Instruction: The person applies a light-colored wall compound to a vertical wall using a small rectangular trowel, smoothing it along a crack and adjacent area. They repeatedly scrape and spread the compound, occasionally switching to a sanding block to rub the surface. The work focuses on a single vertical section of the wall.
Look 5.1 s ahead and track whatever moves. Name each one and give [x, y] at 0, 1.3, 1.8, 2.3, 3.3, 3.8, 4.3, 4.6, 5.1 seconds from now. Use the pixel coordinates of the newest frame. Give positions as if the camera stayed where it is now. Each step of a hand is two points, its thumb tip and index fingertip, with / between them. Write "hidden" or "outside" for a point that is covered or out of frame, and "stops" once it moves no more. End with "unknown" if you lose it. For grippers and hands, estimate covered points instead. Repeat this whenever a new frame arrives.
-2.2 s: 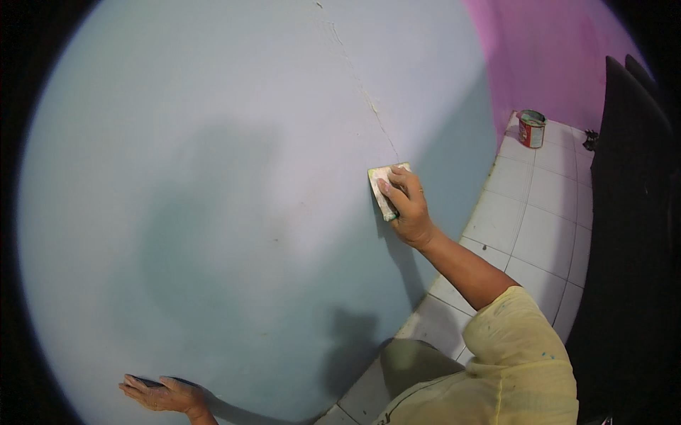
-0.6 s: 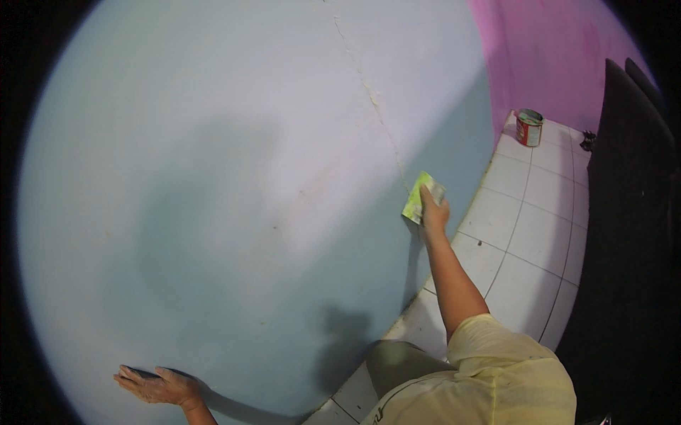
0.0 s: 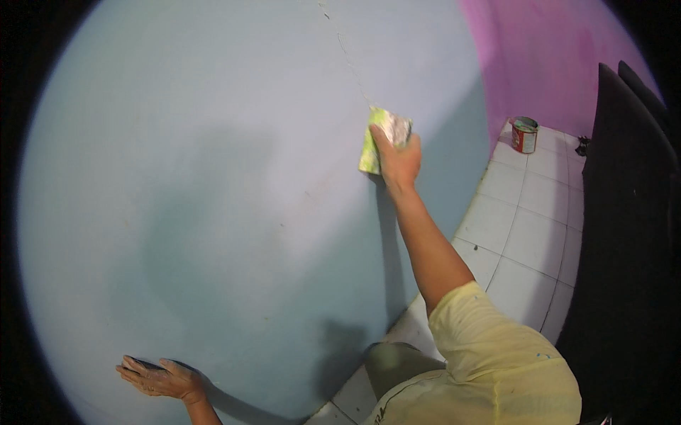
green rectangular putty scraper: [383, 139] [385, 134] [390, 117] [412, 145] [433, 152] [415, 162] [401, 151] [405, 153] [395, 126]
right hand: [374, 132]/[402, 142] [375, 134]/[407, 145] [374, 109]/[410, 119] [401, 132]/[429, 145] [427, 145]/[437, 146] [410, 170]/[403, 156] [392, 164]/[387, 148] [397, 166]/[391, 151] [383, 141]/[379, 125]

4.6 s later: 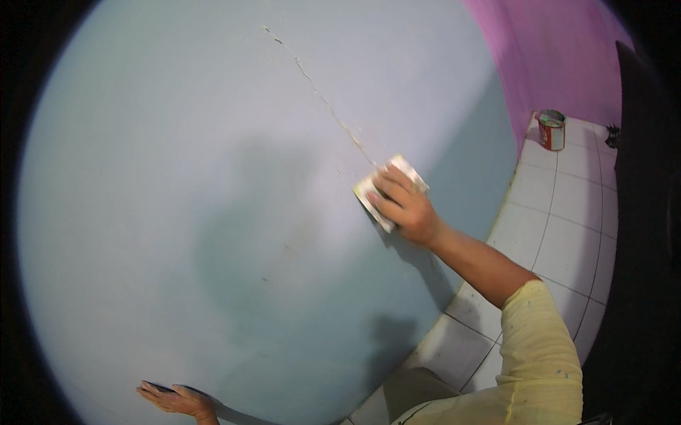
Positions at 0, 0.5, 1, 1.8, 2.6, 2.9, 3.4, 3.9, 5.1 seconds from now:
green rectangular putty scraper: [390, 191] [374, 162] [320, 83] [401, 173] [386, 156] [391, 245] [390, 275] [412, 265] [435, 249]
left hand: [173, 383]/[142, 382] [173, 384]/[140, 382] [172, 384]/[141, 381] [170, 384]/[140, 381] [173, 383]/[142, 382] [171, 385]/[140, 384] [166, 379]/[139, 380] [159, 381]/[134, 380] [170, 382]/[141, 382]
right hand: [383, 206]/[372, 192] [363, 181]/[355, 164] [315, 92]/[299, 75] [400, 185]/[399, 178] [384, 172]/[385, 156] [394, 261]/[385, 254] [387, 276]/[385, 252] [407, 273]/[415, 254] [434, 252]/[439, 246]

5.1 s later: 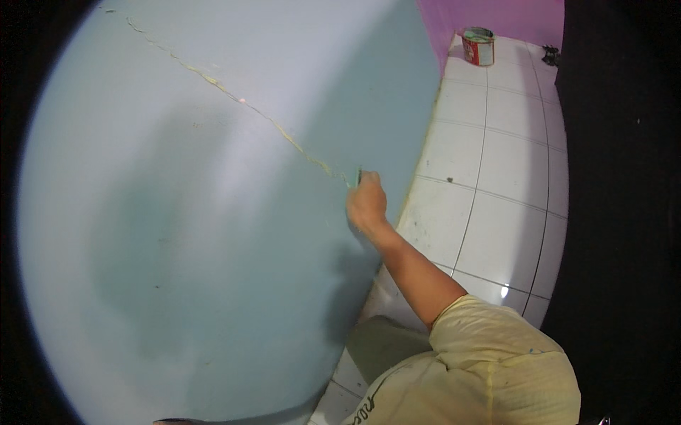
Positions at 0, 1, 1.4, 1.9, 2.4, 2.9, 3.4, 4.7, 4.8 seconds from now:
green rectangular putty scraper: [359, 182] [336, 204] [327, 205] [318, 191] [387, 120] [386, 124] [364, 118] [349, 284] [395, 269]
right hand: [358, 186]/[362, 178] [337, 212]/[331, 201] [330, 204]/[325, 189] [325, 187]/[323, 168] [380, 132]/[379, 122] [379, 135]/[379, 131] [369, 123]/[368, 120] [365, 289]/[359, 285] [392, 278]/[390, 274]

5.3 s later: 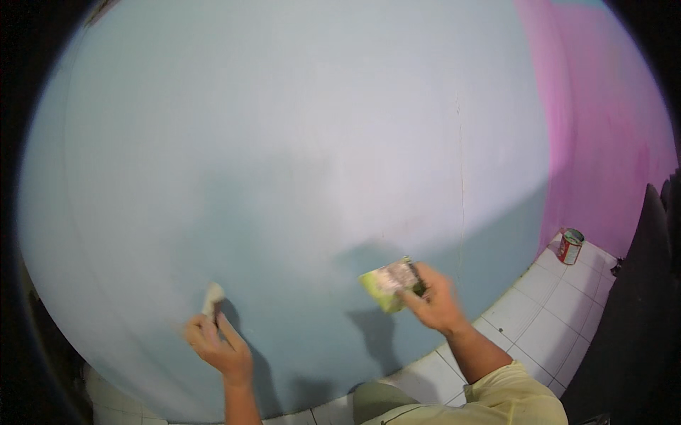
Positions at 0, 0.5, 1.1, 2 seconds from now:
green rectangular putty scraper: [390, 284] [287, 308] [266, 349] [226, 318]
dark reddish-brown putty scraper: [214, 304] [271, 330] [245, 360] [256, 362]
left hand: [218, 317]/[207, 307] [279, 326]/[274, 321] [249, 363]/[248, 364] [247, 370]/[239, 364]
right hand: [395, 301]/[395, 282] [300, 307]/[302, 293] [276, 307]/[284, 285] [246, 327]/[242, 319]

